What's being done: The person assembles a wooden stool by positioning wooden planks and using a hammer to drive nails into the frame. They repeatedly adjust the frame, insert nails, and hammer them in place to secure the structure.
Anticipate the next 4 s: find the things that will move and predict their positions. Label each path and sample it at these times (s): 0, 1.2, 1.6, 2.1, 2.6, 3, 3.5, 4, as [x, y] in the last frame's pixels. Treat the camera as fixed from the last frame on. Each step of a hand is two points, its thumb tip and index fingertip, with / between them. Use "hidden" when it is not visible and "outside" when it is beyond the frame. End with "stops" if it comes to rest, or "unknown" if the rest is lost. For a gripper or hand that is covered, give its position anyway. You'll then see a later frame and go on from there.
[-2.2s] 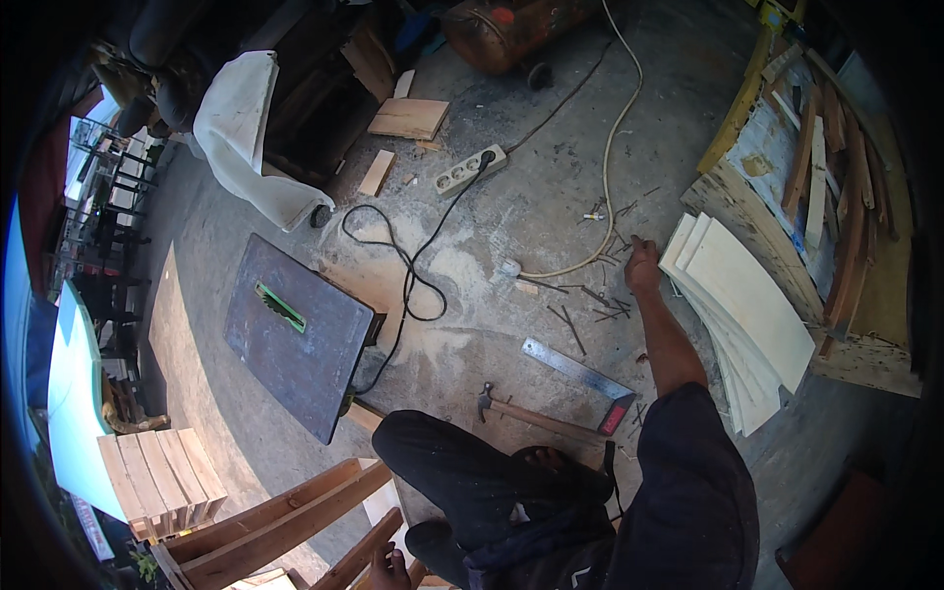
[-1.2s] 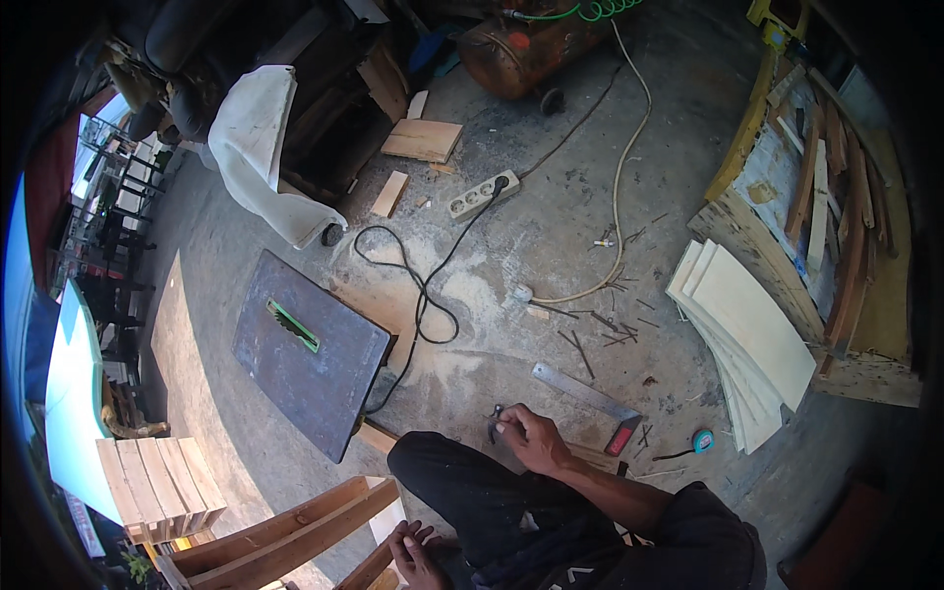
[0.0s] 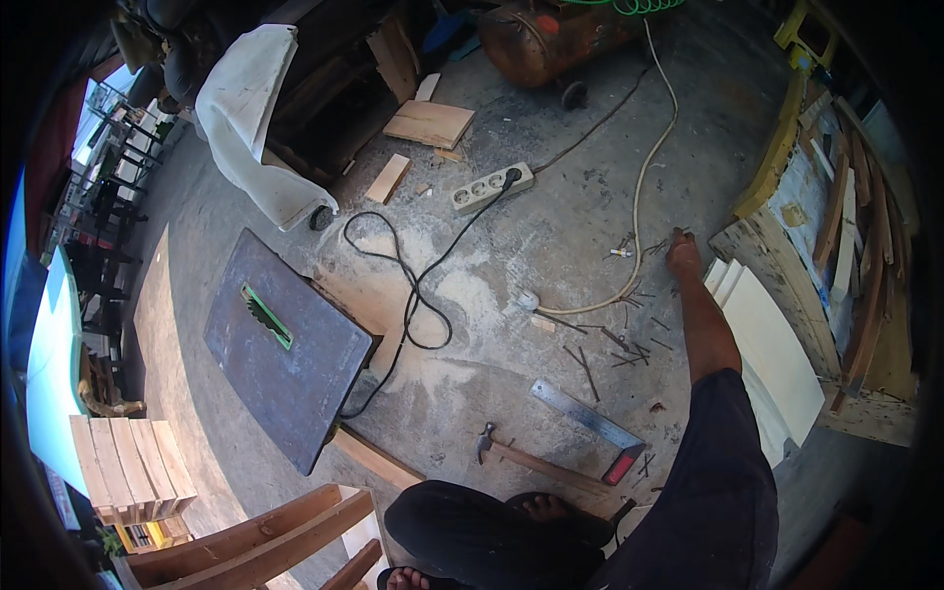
claw hammer with wooden handle: [540, 465] hidden hidden hidden hidden [273, 540] hidden hidden
dark iron nail: [671, 236] [462, 474] outside hidden hidden hidden hidden hidden
left hand: [401, 577]/[404, 574] [408, 519]/[393, 500] outside/[407, 584] unknown
right hand: [676, 249]/[676, 233] [491, 443]/[476, 432] [417, 558]/[404, 546] [549, 432]/[557, 411] [531, 448]/[547, 422] [347, 559]/[324, 523] unknown

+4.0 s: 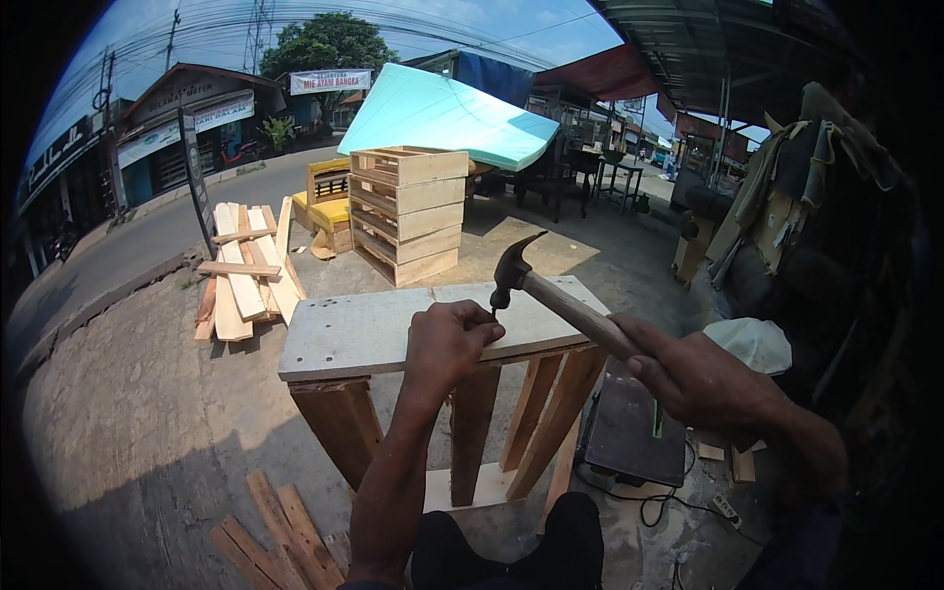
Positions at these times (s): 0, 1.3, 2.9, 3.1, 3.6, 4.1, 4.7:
claw hammer with wooden handle: [584, 319] [787, 143] [568, 357] [628, 309] [537, 388] [469, 256] [526, 320]
dark iron nail: [494, 314] [491, 341] [491, 341] [491, 341] hidden hidden hidden
left hand: [494, 330]/[486, 323] [412, 297]/[421, 296] [407, 294]/[415, 295] [403, 299]/[417, 287] [466, 413]/[486, 379] [430, 352]/[432, 334] [438, 355]/[436, 335]
right hand: [639, 365]/[623, 322] [747, 214]/[717, 213] [642, 377]/[652, 363] [623, 387]/[638, 375] [505, 456]/[520, 432] [476, 335]/[490, 312] [552, 367]/[547, 315]

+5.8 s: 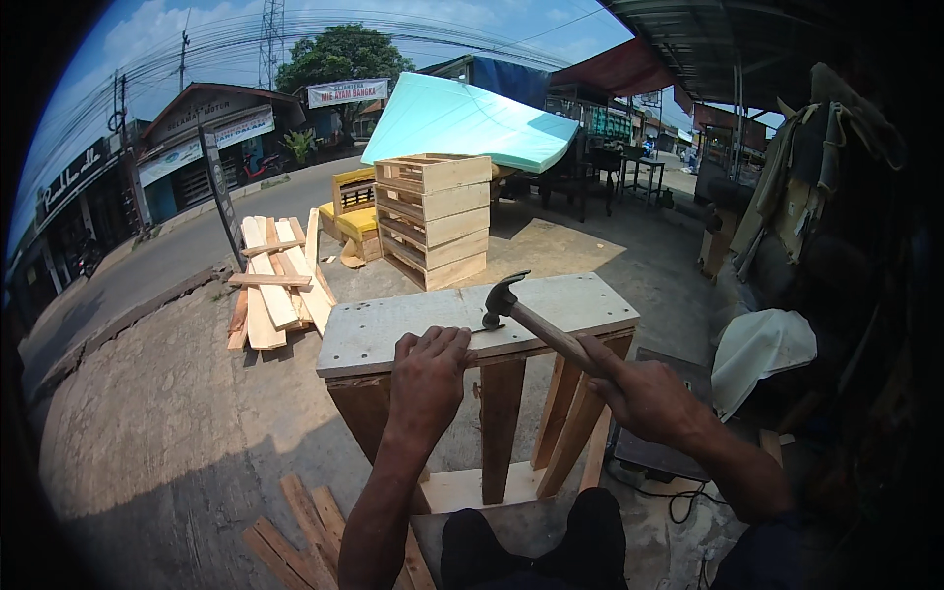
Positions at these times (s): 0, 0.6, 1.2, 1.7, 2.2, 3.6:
claw hammer with wooden handle: [563, 344] [629, 357] [670, 420] [663, 431] [656, 423] [606, 246]
bent iron nail: [485, 329] [484, 330] [496, 346] [503, 345] [487, 332] [490, 334]
left hand: [471, 355]/[467, 337] [468, 325]/[457, 327] [476, 332]/[472, 326] [485, 338]/[475, 334] [474, 305]/[469, 304] [438, 310]/[420, 272]
right hand: [598, 389]/[589, 337] [627, 409]/[629, 380] [656, 448]/[655, 429] [650, 461]/[652, 443] [644, 458]/[646, 438] [650, 300]/[640, 249]

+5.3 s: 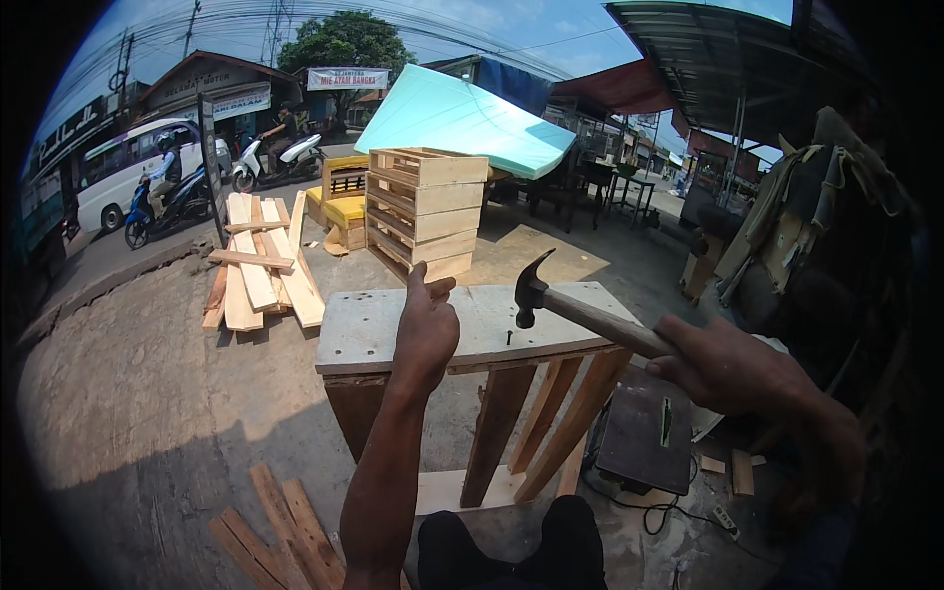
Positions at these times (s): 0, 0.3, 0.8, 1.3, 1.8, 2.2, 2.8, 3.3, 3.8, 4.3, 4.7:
claw hammer with wooden handle: [615, 329] [597, 358] [683, 193] [642, 475] [642, 572] outside hidden hidden hidden hidden hidden
wooden stool frame: [499, 395] [499, 395] [499, 395] [499, 394] [490, 395] [441, 389] [343, 395] [465, 304] [508, 385] [520, 357] [521, 364]
left hand: [444, 315]/[422, 270] [445, 309]/[424, 264] [443, 312]/[428, 267] [498, 310]/[481, 281] [534, 330]/[553, 289] [413, 287]/[420, 238] [250, 305]/[233, 267] [266, 373]/[254, 375] [437, 439]/[437, 446] [497, 307]/[504, 314] [497, 314]/[504, 323]
right hand: [663, 347]/[669, 336] [646, 353]/[664, 335] [687, 286]/[693, 297] [627, 507]/[633, 503] outside [552, 508]/[557, 499] [478, 460]/[480, 462] [594, 244]/[600, 230] [466, 307]/[463, 284] [515, 327]/[521, 317] [517, 321]/[508, 319]

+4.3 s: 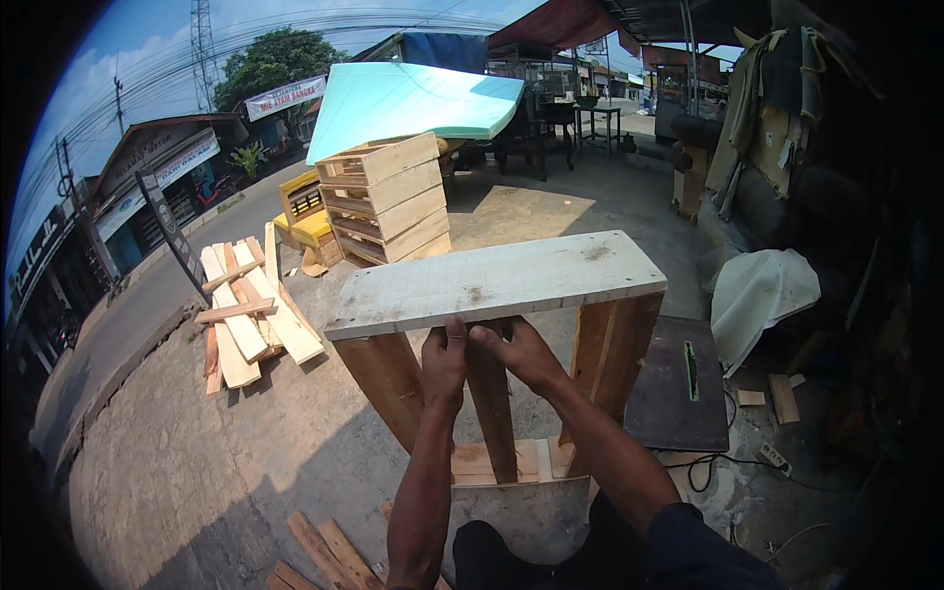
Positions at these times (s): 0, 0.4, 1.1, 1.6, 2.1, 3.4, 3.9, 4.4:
claw hammer with wooden handle: hidden hidden hidden outside [686, 584] [685, 574] [764, 577] outside
wooden stool frame: [494, 361] [498, 370] [509, 376] [498, 390] [465, 387] [563, 477] [556, 512] [555, 508]
left hand: [447, 317]/[466, 315] [451, 323]/[468, 324] [440, 310]/[451, 301] [485, 352]/[467, 333] [451, 298]/[421, 300] [654, 545]/[638, 521] [629, 567]/[631, 557] [623, 561]/[636, 550]
right hand: [472, 335]/[484, 314] [471, 328]/[466, 324] [664, 569]/[689, 566] outside outside/[673, 585] [664, 577]/[671, 564] [759, 572]/[762, 566] outside/[710, 576]

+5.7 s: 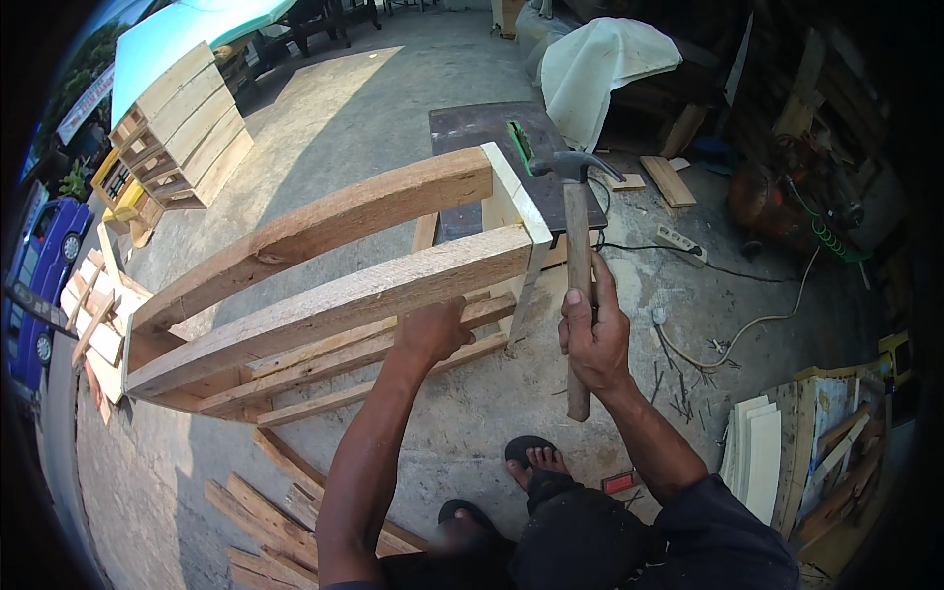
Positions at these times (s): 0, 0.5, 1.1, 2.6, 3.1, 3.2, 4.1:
claw hammer with wooden handle: [578, 268] [554, 356] [543, 359] [612, 422] [611, 418] [610, 419] hidden
wooden stool frame: [347, 302] [354, 302] [355, 305] [278, 283] [187, 293] [217, 260] [258, 254]
thin iron nail: hidden hidden hidden hidden [495, 383] [495, 383] [540, 336]
left hand: [473, 337]/[456, 315] [472, 344]/[464, 311] [474, 339]/[462, 314] [470, 286]/[424, 279] unknown
right hand: [574, 295]/[590, 254] [562, 398]/[569, 355] [550, 395]/[559, 350] [616, 442]/[623, 429] [613, 440]/[622, 427] [614, 443]/[623, 430] [526, 352]/[521, 343]

